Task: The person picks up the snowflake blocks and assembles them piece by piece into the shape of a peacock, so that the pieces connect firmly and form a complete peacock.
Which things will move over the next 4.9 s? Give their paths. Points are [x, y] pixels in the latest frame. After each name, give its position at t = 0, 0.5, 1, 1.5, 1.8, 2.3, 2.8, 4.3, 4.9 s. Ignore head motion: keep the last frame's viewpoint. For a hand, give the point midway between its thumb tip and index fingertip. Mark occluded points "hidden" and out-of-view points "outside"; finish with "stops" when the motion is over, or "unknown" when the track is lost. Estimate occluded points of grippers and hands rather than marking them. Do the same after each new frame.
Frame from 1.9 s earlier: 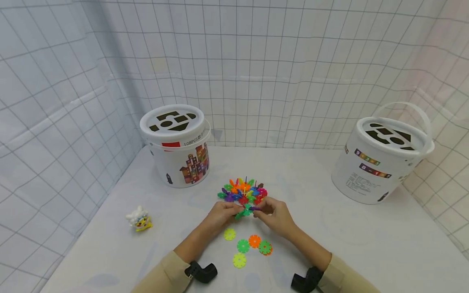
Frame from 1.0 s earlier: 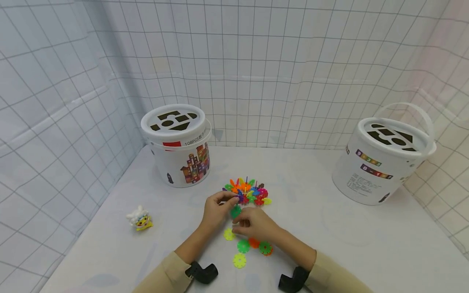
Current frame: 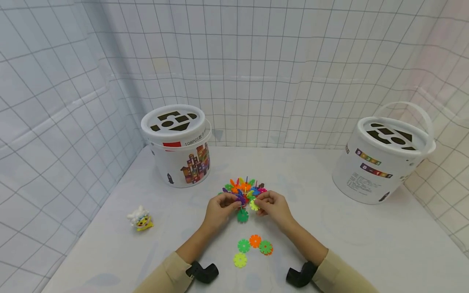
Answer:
yellow snowflake block: [254, 205] [252, 203] [251, 206] [251, 204] [250, 202] [242, 197] [242, 197] [242, 196] hidden
left hand: [232, 201] [234, 206] [236, 208] [235, 206] [233, 205] [227, 200] [228, 199] [232, 196] [235, 190]
right hand: [248, 201] [246, 200] [245, 202] [246, 200] [249, 195] [246, 178] [240, 185] stops

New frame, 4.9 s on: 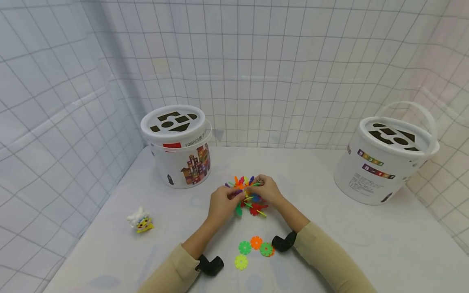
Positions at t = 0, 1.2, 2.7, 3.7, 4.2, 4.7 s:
green snowflake block: [245, 247] [245, 247] [246, 234] [243, 225] stops
green snowflake block: [266, 249] [266, 249] [254, 232] [248, 218] [244, 219] [244, 216]
orange snowflake block: [256, 243] [256, 243] [256, 243] [257, 242] [256, 231] [255, 225]
left hand: [235, 191] [239, 247] [240, 229] [235, 221] stops
right hand: [242, 187] [251, 216] [249, 232] [246, 243] [248, 231] [248, 227]

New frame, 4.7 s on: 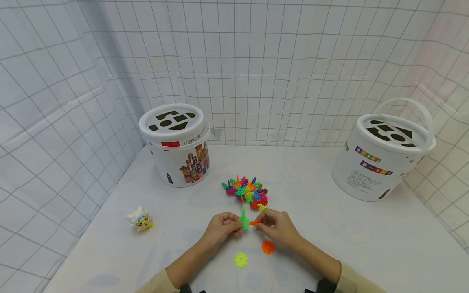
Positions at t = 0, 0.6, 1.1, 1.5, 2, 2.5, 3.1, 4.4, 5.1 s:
green snowflake block: [244, 224] [247, 227] [247, 234] [249, 232] [245, 216] [247, 220] [246, 221] [245, 228] hidden
green snowflake block: [243, 214] [244, 217] [239, 223] [237, 226] [238, 227] [241, 228] [241, 230] [245, 236] [240, 230]
orange snowflake block: [254, 223] [254, 226] [252, 229] [250, 222] [236, 212] [238, 215] [238, 217] [243, 224] [240, 217]
orange snowflake block: [267, 247] [267, 247] [267, 247] [267, 247] [268, 246] [259, 222] [257, 219] [246, 222] [242, 218]
right hand: [247, 224] [247, 228] [245, 228] [247, 222] [259, 247] [254, 223] [252, 221] [236, 223] [232, 259]

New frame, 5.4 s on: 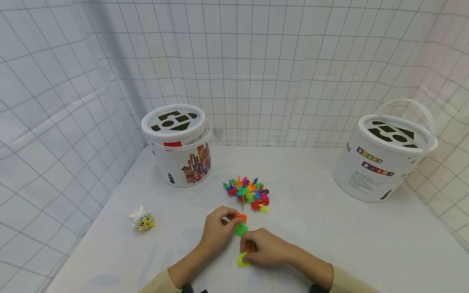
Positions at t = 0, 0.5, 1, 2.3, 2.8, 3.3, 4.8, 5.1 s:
large multicolored snowflake block assembly: [248, 193] [248, 193] [248, 193] [248, 193] [247, 192] [247, 193] [263, 198] [263, 200]
green snowflake block: [242, 230] [242, 230] [242, 230] [236, 223] [231, 220] [231, 220] [227, 213] [237, 210]
orange snowflake block: [241, 217] [241, 217] [240, 217] [233, 210] [227, 207] [227, 207] [226, 197] [237, 194]
orange snowflake block: [243, 218] [243, 219] [242, 218] [234, 211] [228, 208] [228, 208] [227, 199] [238, 196]
yellow snowflake block: [243, 260] [256, 214] [251, 216] [241, 208] [236, 205] [236, 206] [235, 199] [245, 197]
left hand: [234, 217] [234, 218] [234, 218] [227, 211] [221, 208] [221, 208] [219, 199] [230, 196]
right hand: [235, 256] [250, 214] [245, 213] [254, 193] [244, 185] [245, 185] [258, 193] [262, 195]

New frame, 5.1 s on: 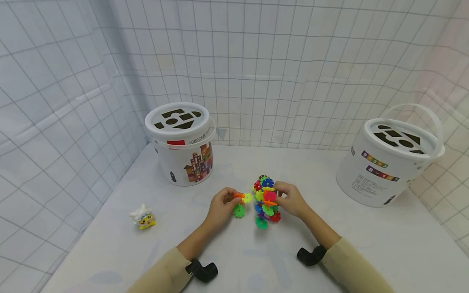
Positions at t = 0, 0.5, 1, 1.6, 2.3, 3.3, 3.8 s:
large multicolored snowflake block assembly: [265, 202] [265, 204] [263, 206] [262, 206] [257, 189] stops
left hand: [232, 197] [235, 198] [237, 199] [240, 200] [224, 186] [226, 187] [236, 193]
right hand: [264, 197] [263, 198] [259, 200] [258, 198] [256, 189] [260, 195] [263, 200]

